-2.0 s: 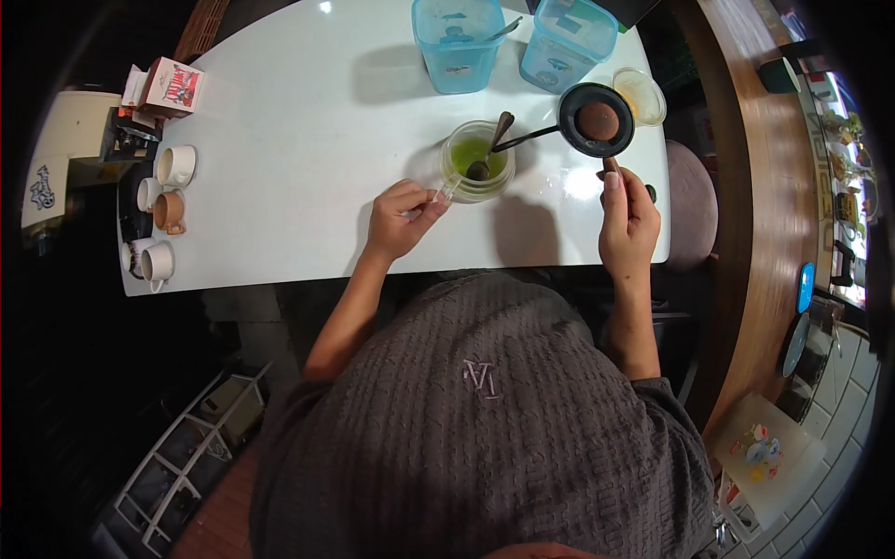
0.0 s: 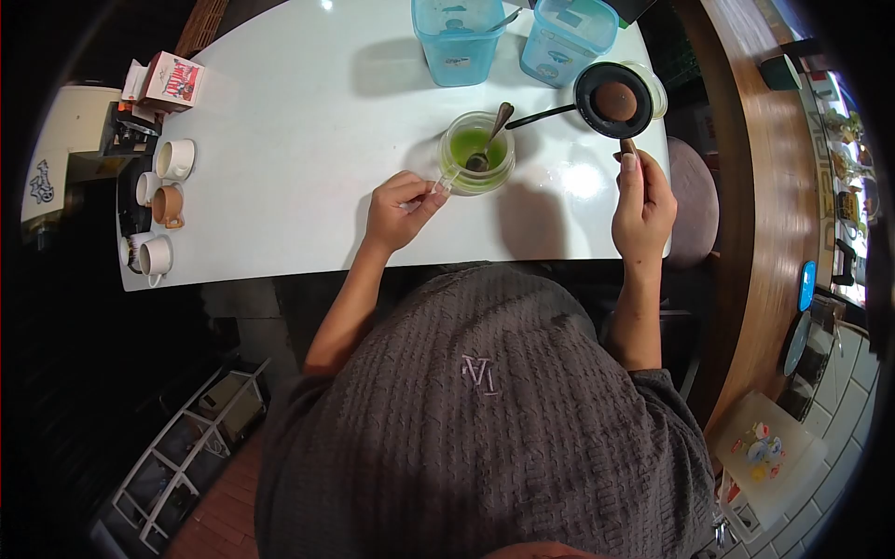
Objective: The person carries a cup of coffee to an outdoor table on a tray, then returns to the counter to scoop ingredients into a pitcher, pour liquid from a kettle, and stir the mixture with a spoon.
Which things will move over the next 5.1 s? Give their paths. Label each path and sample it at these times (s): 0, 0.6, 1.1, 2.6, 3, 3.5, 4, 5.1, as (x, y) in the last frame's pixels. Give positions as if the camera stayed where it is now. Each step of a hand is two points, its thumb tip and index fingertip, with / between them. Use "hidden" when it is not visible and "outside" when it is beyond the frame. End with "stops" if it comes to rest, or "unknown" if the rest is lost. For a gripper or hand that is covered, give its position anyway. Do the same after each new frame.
black gooseneck kettle: (613, 101) (614, 113) (612, 111) (629, 120) (635, 120) (623, 133) (613, 147) (620, 163)
left hand: (445, 195)/(438, 192) (443, 196)/(438, 192) (444, 197)/(437, 191) (448, 198)/(440, 193) (447, 197)/(440, 194) (447, 197)/(442, 192) (448, 196)/(442, 193) (445, 175)/(448, 205)
right hand: (626, 159)/(623, 146) (625, 171)/(623, 158) (624, 169)/(622, 156) (631, 182)/(630, 173) (635, 181)/(635, 171) (625, 194)/(626, 184) (615, 207)/(617, 199) (626, 198)/(604, 195)

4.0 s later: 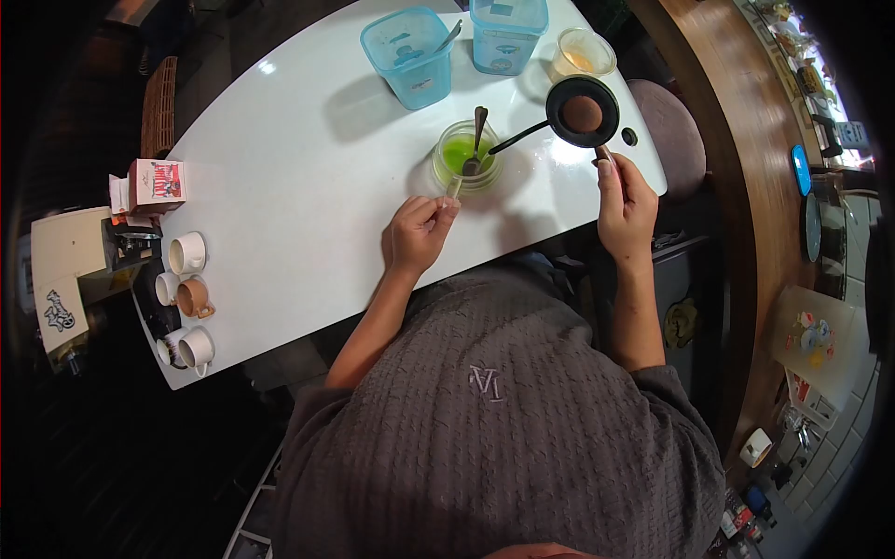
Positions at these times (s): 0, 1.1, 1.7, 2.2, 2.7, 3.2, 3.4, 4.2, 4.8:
glass pitcher: (466, 158) (468, 159) (463, 164) (462, 193) (461, 197) (462, 190) (462, 189) (441, 169) (442, 167)
metal spoon: (475, 141) (475, 141) (475, 141) (479, 180) (471, 166) (466, 169) (481, 188) (482, 172) (478, 174)
left hand: (456, 205)/(449, 204) (448, 188)/(459, 213) (442, 194)/(448, 221) (439, 232)/(449, 254) (441, 231)/(450, 256) (442, 227)/(449, 252) (440, 224)/(449, 249) (447, 213)/(425, 240) (445, 209)/(428, 235)
right hand: (602, 165)/(601, 157) (610, 153)/(590, 157) (603, 155)/(628, 139) (478, 163)/(476, 144) (478, 169)/(474, 159) (482, 173)/(474, 163) (487, 177)/(480, 167) (503, 157)/(501, 154) (501, 159)/(496, 156)

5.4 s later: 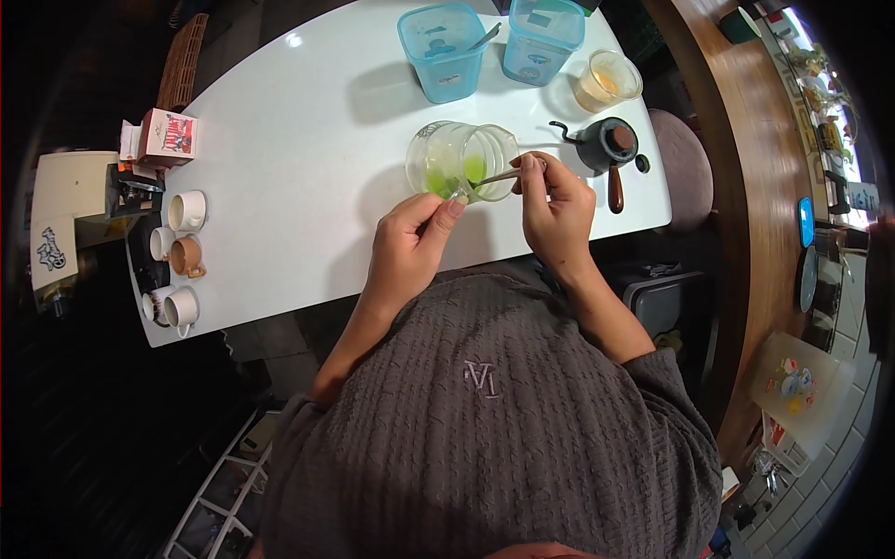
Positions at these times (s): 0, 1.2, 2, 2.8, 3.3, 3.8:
glass pitcher: (460, 162) (467, 160) (468, 162) (471, 165) (483, 174) (459, 196)
metal spoon: (495, 177) (501, 159) (501, 173) (510, 174) (524, 209) (564, 187)
left hand: (458, 203)/(438, 227) (461, 198)/(443, 225) (458, 200)/(442, 226) (457, 198)/(454, 221) (447, 197)/(450, 229) (421, 216)/(417, 248)
right hand: (519, 167)/(516, 163) (515, 173)/(514, 162) (528, 160)/(525, 157) (540, 175)/(539, 168) (553, 261)/(555, 256) (586, 221)/(588, 211)

